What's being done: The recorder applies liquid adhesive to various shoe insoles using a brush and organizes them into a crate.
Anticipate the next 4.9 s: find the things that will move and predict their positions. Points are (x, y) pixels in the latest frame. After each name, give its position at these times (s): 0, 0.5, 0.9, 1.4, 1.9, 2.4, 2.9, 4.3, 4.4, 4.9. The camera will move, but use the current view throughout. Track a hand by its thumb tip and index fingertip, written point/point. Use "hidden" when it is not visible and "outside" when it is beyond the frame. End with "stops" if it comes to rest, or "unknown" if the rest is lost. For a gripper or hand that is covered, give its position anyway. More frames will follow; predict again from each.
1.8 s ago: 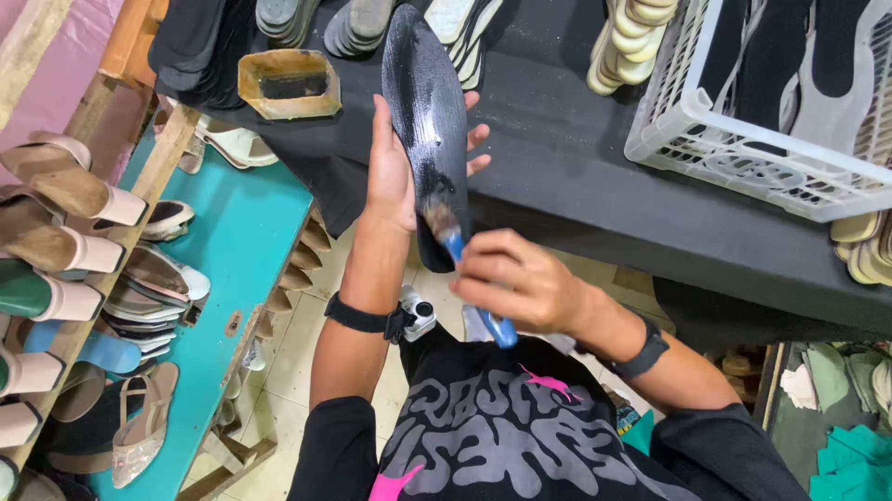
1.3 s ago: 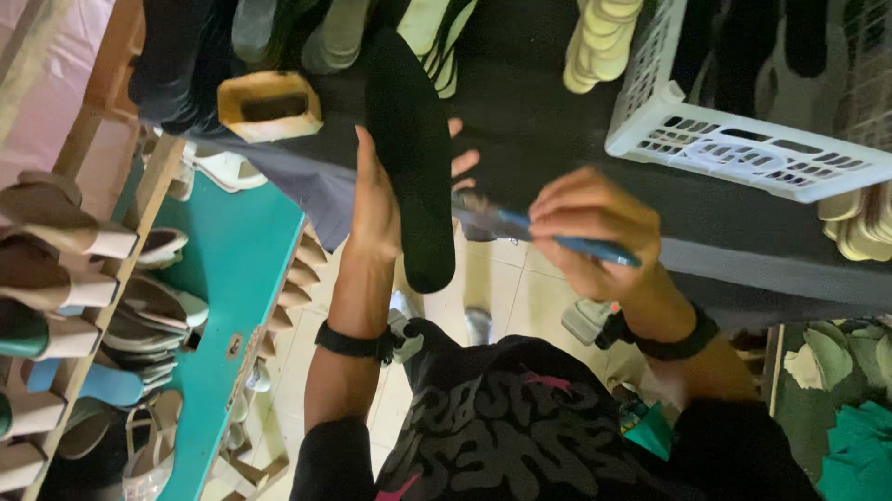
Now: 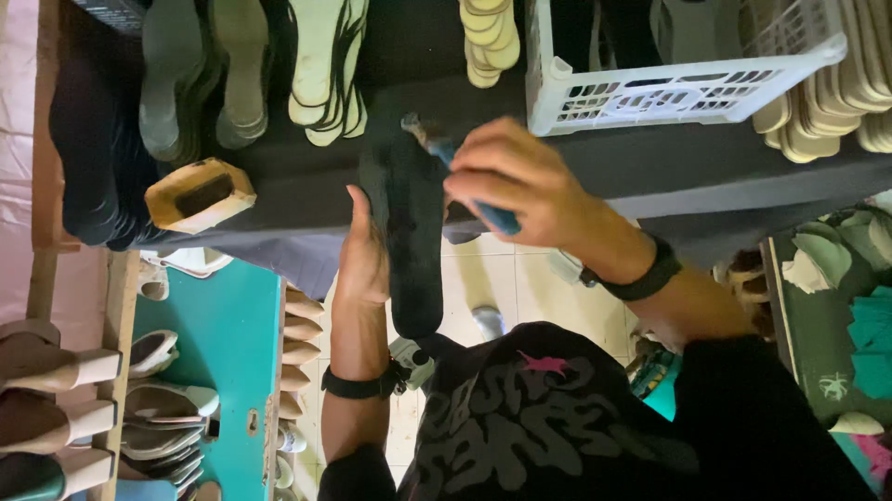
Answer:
black insole: (408, 223) (378, 206) (368, 190) (340, 166) (320, 163) (315, 167) (275, 144) (345, 125) (387, 144) (426, 184)
blue-handled glue brush: (457, 170) (447, 285) (369, 203) (329, 216) (246, 221) (282, 134) (228, 299) (353, 240) (392, 206) (457, 138)
left hand: (347, 187)/(420, 171) (315, 182)/(383, 157) (310, 162)/(374, 146) (283, 130)/(354, 120) (269, 123)/(334, 114) (266, 123)/(337, 127) (211, 111)/(276, 98) (270, 90)/(340, 73) (329, 99)/(396, 93) (380, 139)/(430, 132)
right hand: (459, 190)/(453, 185) (456, 298)/(450, 293) (402, 226)/(379, 209) (366, 222)/(363, 212) (305, 246)/(277, 232) (317, 134)/(316, 119) (279, 316)/(272, 308) (379, 252)/(378, 242) (409, 220)/(406, 209) (456, 186)/(449, 166)

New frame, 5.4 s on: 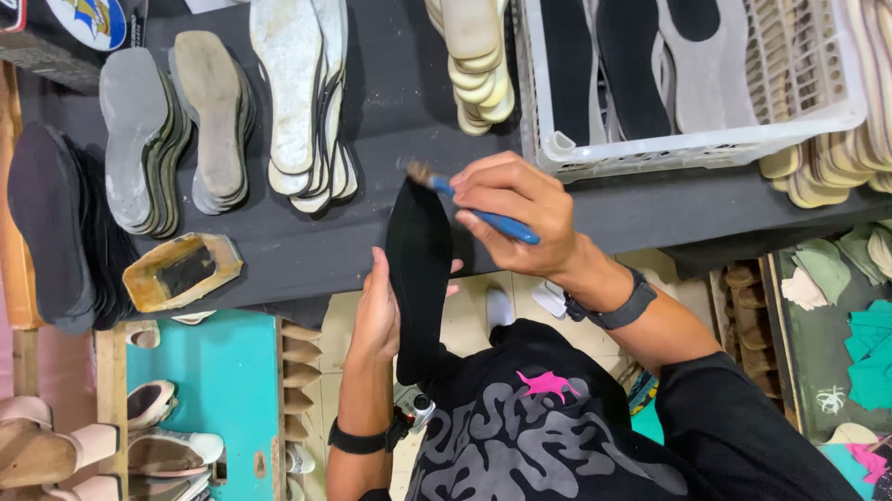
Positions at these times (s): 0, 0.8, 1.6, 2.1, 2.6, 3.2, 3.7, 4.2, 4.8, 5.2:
black insole: (421, 276) (338, 285) (146, 368) (137, 372) (183, 333) (544, 255) (778, 138) outside outside outside
blue-handled glue brush: (471, 203) (397, 225) (252, 263) (245, 251) (226, 242) (202, 231) stops
left hand: (373, 247)/(432, 237) (303, 254)/(367, 247) (88, 356)/(158, 314) (84, 369)/(133, 322) (124, 318)/(206, 278) (493, 212)/(546, 225) (641, 116)/(682, 131) outside outside outside
right hand: (456, 211)/(462, 198) (360, 240)/(350, 240) (179, 303)/(157, 294) (235, 303)/(175, 290) (292, 319)/(259, 296) (583, 260)/(591, 224) (776, 152)/(783, 89) outside outside outside

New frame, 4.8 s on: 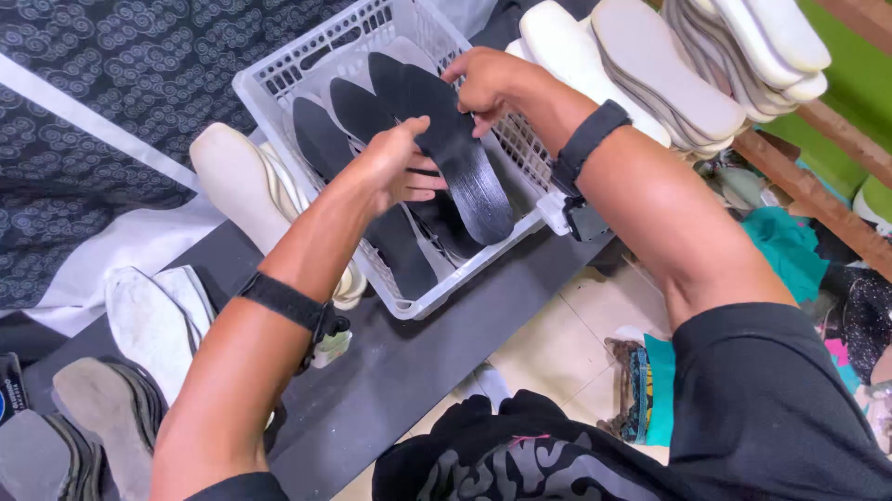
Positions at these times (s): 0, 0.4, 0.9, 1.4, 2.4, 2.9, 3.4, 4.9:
black insole: (457, 153) (461, 148) (432, 163) stops
left hand: (425, 119)/(427, 150) (435, 112)/(432, 134) (445, 116)/(437, 129) (160, 361)/(215, 307) outside outside outside outside
right hand: (463, 105)/(443, 82) (466, 117)/(469, 117) (472, 119)/(478, 111) (479, 241)/(448, 219) outside outside outside outside

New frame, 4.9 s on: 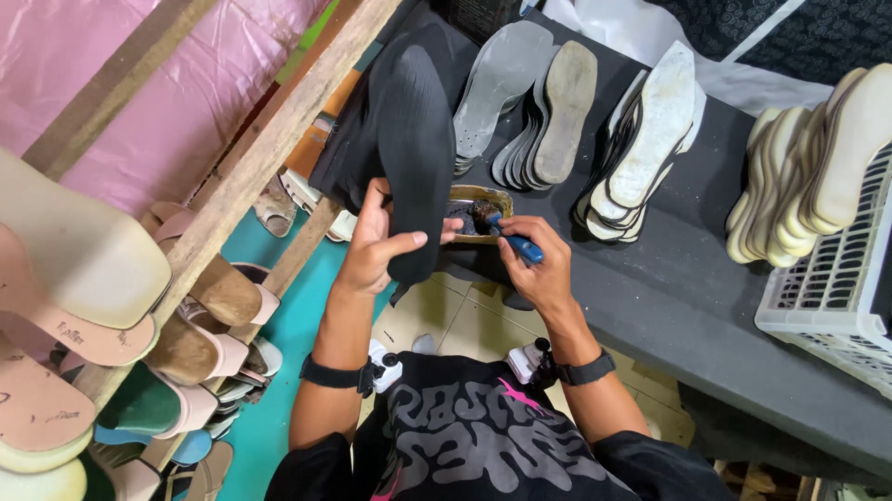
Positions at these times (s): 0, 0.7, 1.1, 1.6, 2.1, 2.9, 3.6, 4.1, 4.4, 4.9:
blue-handled glue brush: (509, 234) (531, 226) (499, 244) (501, 246) (627, 244) (866, 364) (840, 402) (835, 409) (806, 463) (810, 478)
black insole: (417, 160) (387, 229) (403, 247) (410, 251) (468, 254) (641, 316) (640, 369) (650, 350) (643, 341) (641, 348)
left hand: (423, 237)/(410, 188) (362, 216)/(423, 215) (354, 222)/(423, 212) (356, 224)/(428, 215) (445, 218)/(509, 221) (702, 291)/(722, 327) (684, 342)/(716, 358) (692, 333)/(756, 345) (684, 331)/(756, 349) (677, 337)/(762, 356)
right hand: (501, 239)/(508, 229) (553, 230)/(548, 222) (495, 248)/(499, 240) (496, 250)/(498, 245) (644, 254)/(651, 240) (880, 368)/outside (846, 417)/(872, 414) (838, 433)/(873, 424) (811, 484)/(831, 480) (815, 499)/(833, 493)

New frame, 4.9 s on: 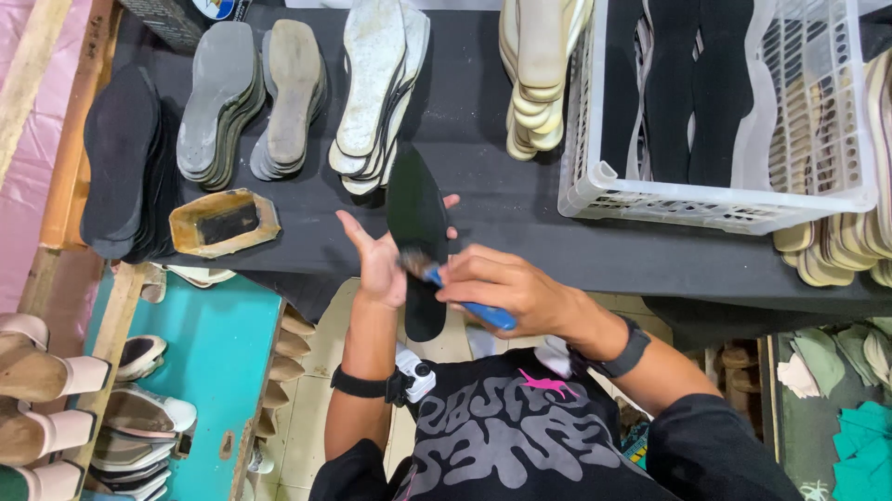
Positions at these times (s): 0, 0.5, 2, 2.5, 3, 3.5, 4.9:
blue-handled glue brush: (457, 291) (455, 289) (479, 263) (458, 303) (442, 323) (470, 278) (481, 271)
black insole: (420, 239) (422, 230) (428, 188) (410, 184) (399, 195) (399, 193) (414, 228)
left hand: (333, 213)/(438, 195) (368, 193)/(441, 181) (392, 175)/(446, 161) (374, 177)/(420, 159) (362, 193)/(403, 172) (358, 191)/(411, 166) (378, 226)/(432, 203)
right hand: (458, 309)/(445, 295) (465, 310)/(447, 292) (472, 272)/(465, 264) (457, 315)/(447, 309) (441, 344)/(428, 331) (464, 291)/(459, 280) (469, 280)/(468, 270)

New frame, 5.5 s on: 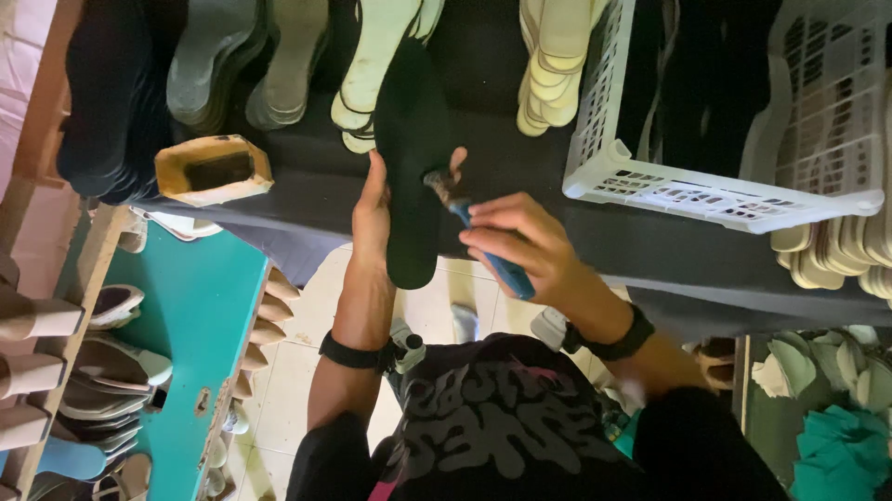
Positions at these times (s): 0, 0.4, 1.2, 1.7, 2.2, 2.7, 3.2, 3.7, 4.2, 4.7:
blue-handled glue brush: (478, 234) (459, 293) (463, 254) (432, 270) (449, 225) (406, 107) (287, 51) (359, 5) (324, 79) (323, 142)
black insole: (413, 161) (394, 145) (393, 149) (393, 155) (402, 179) (346, 120) (309, 88) (329, 106) (313, 115) (316, 129)
left hand: (368, 152)/(433, 137) (345, 134)/(402, 110) (346, 136)/(411, 117) (347, 142)/(394, 115) (364, 169)/(406, 146) (295, 83)/(345, 55) (275, 43)/(324, 45) (300, 54)/(357, 64) (288, 61)/(344, 60) (291, 72)/(344, 68)
right hand: (469, 245)/(466, 235) (450, 307)/(444, 296) (455, 263)/(450, 253) (427, 287)/(417, 274) (445, 239)/(437, 226) (403, 115)/(394, 99) (279, 76)/(266, 42) (356, 16)/outside (323, 87)/(313, 68) (320, 155)/(305, 135)

